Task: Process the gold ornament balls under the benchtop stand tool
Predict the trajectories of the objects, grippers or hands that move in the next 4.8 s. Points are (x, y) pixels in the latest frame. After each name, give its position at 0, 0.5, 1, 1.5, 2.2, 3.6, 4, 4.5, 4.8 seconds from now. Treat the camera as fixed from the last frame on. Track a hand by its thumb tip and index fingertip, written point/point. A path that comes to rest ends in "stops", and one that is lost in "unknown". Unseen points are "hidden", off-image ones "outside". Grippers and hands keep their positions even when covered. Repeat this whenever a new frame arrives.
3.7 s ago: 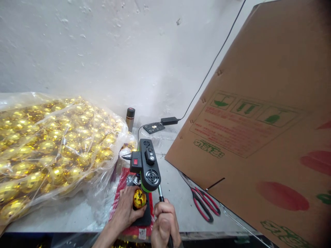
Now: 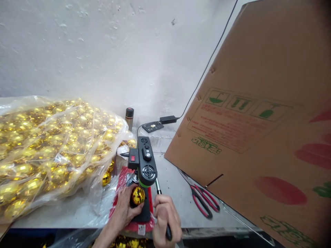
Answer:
drill press lever with black grip: (163, 210) (162, 211) (162, 210) (169, 202) (164, 208) (166, 207) (162, 210) stops
gold ornament ball: (106, 178) (106, 178) (106, 178) (106, 178) (109, 179) (138, 196) stops
left hand: (138, 202)/(137, 187) (138, 202)/(137, 188) (139, 202)/(137, 188) (136, 209)/(135, 191) (112, 178)/(109, 171) (140, 202)/(136, 187) stops
right hand: (162, 206)/(154, 220) (161, 211)/(151, 219) (161, 211)/(151, 218) (165, 195)/(158, 212) (162, 202)/(154, 218) (163, 202)/(154, 216) (162, 211)/(151, 220) stops

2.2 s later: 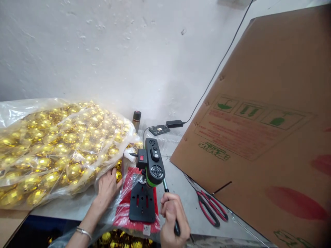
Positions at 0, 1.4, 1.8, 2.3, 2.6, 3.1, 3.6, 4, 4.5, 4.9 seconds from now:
drill press lever with black grip: (171, 207) (173, 207) (169, 211) (168, 211) (168, 211) (175, 201) (171, 207) (171, 206) (175, 201) (177, 197)
gold ornament ball: (117, 177) (145, 195) (145, 195) (144, 195) (144, 196) (140, 201) hidden hidden hidden hidden
gold ornament ball: hidden hidden hidden hidden hidden hidden (118, 163) (124, 174) (132, 189) (136, 190)
left hand: (118, 177)/(116, 171) (145, 203)/(141, 188) (145, 204)/(142, 189) (146, 204)/(142, 189) (146, 203)/(142, 189) (141, 213)/(139, 195) (122, 166)/(122, 158) (126, 171)/(124, 168) (133, 184)/(130, 180) (138, 187)/(133, 182)
right hand: (169, 202)/(162, 217) (170, 202)/(162, 214) (169, 211)/(158, 219) (168, 211)/(158, 218) (167, 212)/(157, 219) (172, 195)/(164, 210) (169, 202)/(162, 219) (170, 200)/(162, 217) (174, 193)/(166, 210) (175, 187)/(167, 205)

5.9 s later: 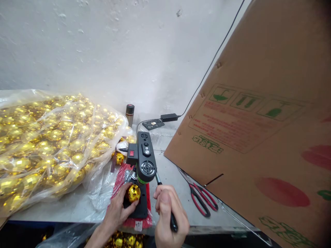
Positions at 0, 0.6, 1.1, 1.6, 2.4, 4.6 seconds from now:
drill press lever with black grip: (165, 200) (165, 202) (161, 208) (161, 209) (160, 208) (165, 200)
gold ornament ball: (119, 158) (119, 158) (119, 158) (119, 158) (119, 158) (121, 182)
left hand: (133, 198)/(132, 184) (136, 200)/(135, 186) (137, 199)/(136, 187) (137, 200)/(136, 188) (138, 199)/(137, 186) (123, 181)/(122, 174)
right hand: (163, 194)/(154, 209) (163, 195)/(154, 211) (161, 205)/(150, 219) (160, 208)/(146, 218) (160, 208)/(149, 218) (163, 194)/(155, 212)

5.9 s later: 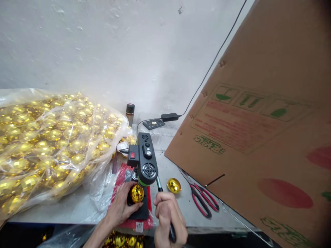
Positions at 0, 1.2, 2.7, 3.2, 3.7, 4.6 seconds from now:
drill press lever with black grip: (165, 208) (161, 211) (166, 200) stops
gold ornament ball: (174, 185) (174, 185) (188, 187) (182, 182) (132, 211) (134, 191)
right hand: (164, 204)/(154, 219) (162, 211)/(150, 220) (180, 189)/(180, 180) (180, 185)/(180, 174) unknown

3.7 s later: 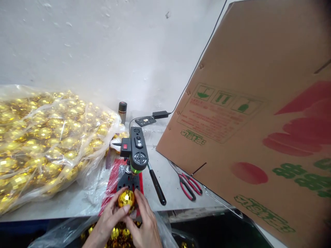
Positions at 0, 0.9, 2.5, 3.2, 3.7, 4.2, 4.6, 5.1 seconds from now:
drill press lever with black grip: (156, 185) (156, 185) (152, 194) (158, 183) stops
gold ornament ball: (126, 200) (128, 184) (131, 186) (131, 189) hidden hidden hidden hidden
gold ornament ball: hidden hidden hidden hidden hidden (112, 161) (109, 181) (124, 182)
left hand: (126, 202)/(128, 187) (130, 187)/(128, 177) (133, 190)/(131, 181) (131, 197)/(130, 182) (120, 156)/(123, 150) (118, 160)/(119, 161) (117, 179)/(114, 176) (127, 189)/(125, 176)

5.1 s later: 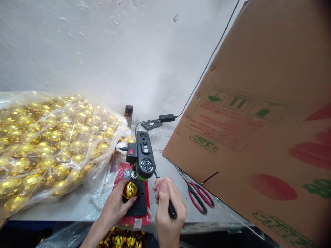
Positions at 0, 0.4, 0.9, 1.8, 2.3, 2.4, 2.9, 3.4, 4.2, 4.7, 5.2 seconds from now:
drill press lever with black grip: (164, 193) (163, 194) (159, 203) (158, 203) (157, 203) (157, 202) (160, 200) stops
gold ornament ball: (130, 190) (135, 190) (136, 189) (134, 190) (135, 191) (135, 191) (136, 193) (120, 222) hidden hidden hidden
gold ornament ball: hidden hidden hidden hidden hidden hidden hidden hidden (114, 152) (116, 173) hidden
left hand: (132, 195)/(130, 181) (136, 197)/(136, 184) (138, 197)/(136, 187) (137, 198)/(137, 187) (138, 196)/(136, 185) (138, 196)/(136, 184) (138, 195)/(136, 183) (113, 179)/(113, 169) (114, 159)/(116, 149) (119, 170)/(119, 168) unknown
right hand: (162, 183)/(154, 199) (162, 185)/(154, 202) (159, 199)/(150, 210) (158, 203)/(148, 210) (157, 202)/(147, 208) (157, 202)/(147, 209) (160, 194)/(149, 205) (160, 192)/(150, 207) (159, 195)/(150, 210) (158, 194)/(149, 209) (159, 194)/(149, 205)

